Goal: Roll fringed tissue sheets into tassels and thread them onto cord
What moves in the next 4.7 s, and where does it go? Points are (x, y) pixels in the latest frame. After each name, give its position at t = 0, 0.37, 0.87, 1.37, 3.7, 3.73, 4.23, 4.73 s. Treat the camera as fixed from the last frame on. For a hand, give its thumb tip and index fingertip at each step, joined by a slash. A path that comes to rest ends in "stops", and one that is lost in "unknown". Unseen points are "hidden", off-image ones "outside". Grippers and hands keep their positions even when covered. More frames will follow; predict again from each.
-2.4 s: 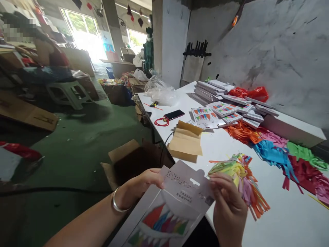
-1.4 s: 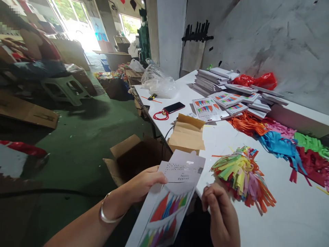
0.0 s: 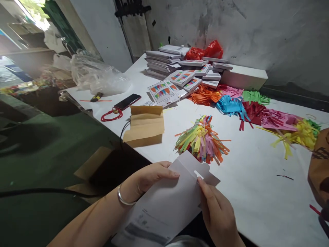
white tassel bunting packaging sleeve: (167, 208) (166, 211) (152, 210) (115, 217) (85, 167) (85, 167) (91, 211) (281, 238)
left hand: (180, 177)/(184, 179) (181, 176)/(188, 180) (167, 171)/(173, 174) (133, 177)/(143, 176) (77, 159)/(92, 155) (77, 159)/(93, 155) (72, 210)/(93, 197) (249, 207)/(233, 155)
right hand: (205, 196)/(201, 181) (204, 193)/(198, 179) (206, 192)/(202, 188) (162, 180)/(150, 167) (116, 176)/(120, 172) (116, 175)/(120, 171) (158, 205)/(150, 201) outside

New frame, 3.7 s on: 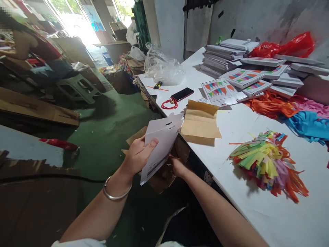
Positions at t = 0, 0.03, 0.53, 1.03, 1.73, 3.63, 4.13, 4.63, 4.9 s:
white tassel bunting packaging sleeve: (161, 146) (161, 146) (182, 195) hidden outside outside outside outside outside
left hand: (161, 138)/(163, 136) (161, 138)/(163, 136) (174, 189)/(177, 180) outside outside outside/(304, 218) (302, 237)/(286, 210) (292, 233)/(286, 209) (300, 235)/(287, 210)
right hand: (163, 157)/(165, 154) (164, 157)/(166, 154) (226, 216)/(248, 220) unknown

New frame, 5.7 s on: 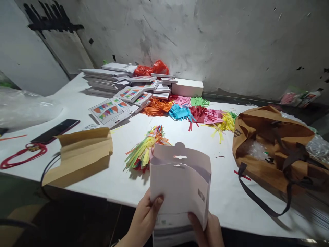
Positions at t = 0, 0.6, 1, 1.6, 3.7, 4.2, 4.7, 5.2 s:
white tassel bunting packaging sleeve: (179, 199) (189, 214) (189, 206) (187, 205) (187, 193) (186, 198) (185, 202) (187, 206)
left hand: (163, 196)/(167, 192) (165, 198)/(172, 182) (163, 193)/(164, 183) (163, 193)/(163, 186) (171, 205)/(170, 202) (165, 196)/(168, 184) (167, 173)/(172, 179) (173, 170)/(168, 184)
right hand: (194, 210)/(191, 209) (205, 202)/(205, 197) unknown

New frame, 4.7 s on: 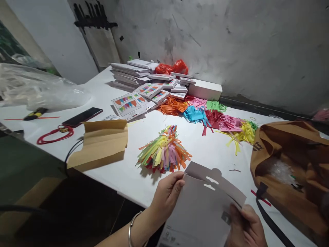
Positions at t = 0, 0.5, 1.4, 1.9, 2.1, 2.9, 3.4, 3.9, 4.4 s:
white tassel bunting packaging sleeve: (198, 216) (201, 223) (199, 227) (197, 228) (196, 219) (219, 181) (216, 187) (206, 185) (202, 187)
left hand: (182, 180)/(186, 186) (189, 177)/(181, 191) (193, 192)/(199, 195) (200, 180)/(205, 173) (207, 166)/(210, 159) (232, 137)/(234, 130) (233, 132)/(231, 132) (237, 139)/(234, 138) (237, 147)/(236, 145)
right hand: (231, 209)/(237, 212) (234, 200)/(235, 216) (230, 215)/(217, 201) (213, 191)/(209, 183) (216, 180)/(211, 165) (240, 152)/(234, 131) (239, 150)/(231, 142) (237, 156)/(240, 153) (236, 169)/(235, 161)

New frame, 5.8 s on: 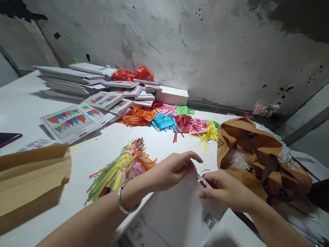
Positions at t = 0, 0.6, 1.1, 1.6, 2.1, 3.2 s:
white tassel bunting packaging sleeve: (170, 216) outside outside outside hidden outside
brown folded cardboard insert: (31, 180) (31, 180) (31, 180) (14, 204) outside outside
left hand: (196, 168)/(201, 166) (151, 192)/(155, 190) outside outside outside (91, 245)/(102, 245)
right hand: (197, 196)/(211, 197) (199, 222)/(206, 233) unknown

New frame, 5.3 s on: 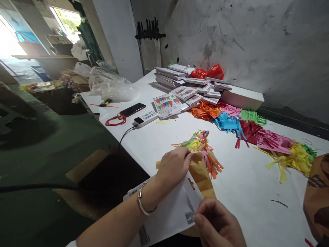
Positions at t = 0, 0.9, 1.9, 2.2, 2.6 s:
white tassel bunting packaging sleeve: (167, 213) (165, 221) (173, 218) (171, 223) (169, 221)
brown folded cardboard insert: (199, 175) (203, 177) (207, 177) (208, 178) (208, 189)
left hand: (189, 153)/(190, 157) (198, 159)/(197, 162) (202, 162)/(201, 166) (203, 164)/(202, 168) (201, 163)/(200, 168)
right hand: (197, 209)/(197, 215) (195, 192)/(194, 200) (196, 191)/(201, 205) (196, 190)/(200, 199) (201, 203)/(208, 186)

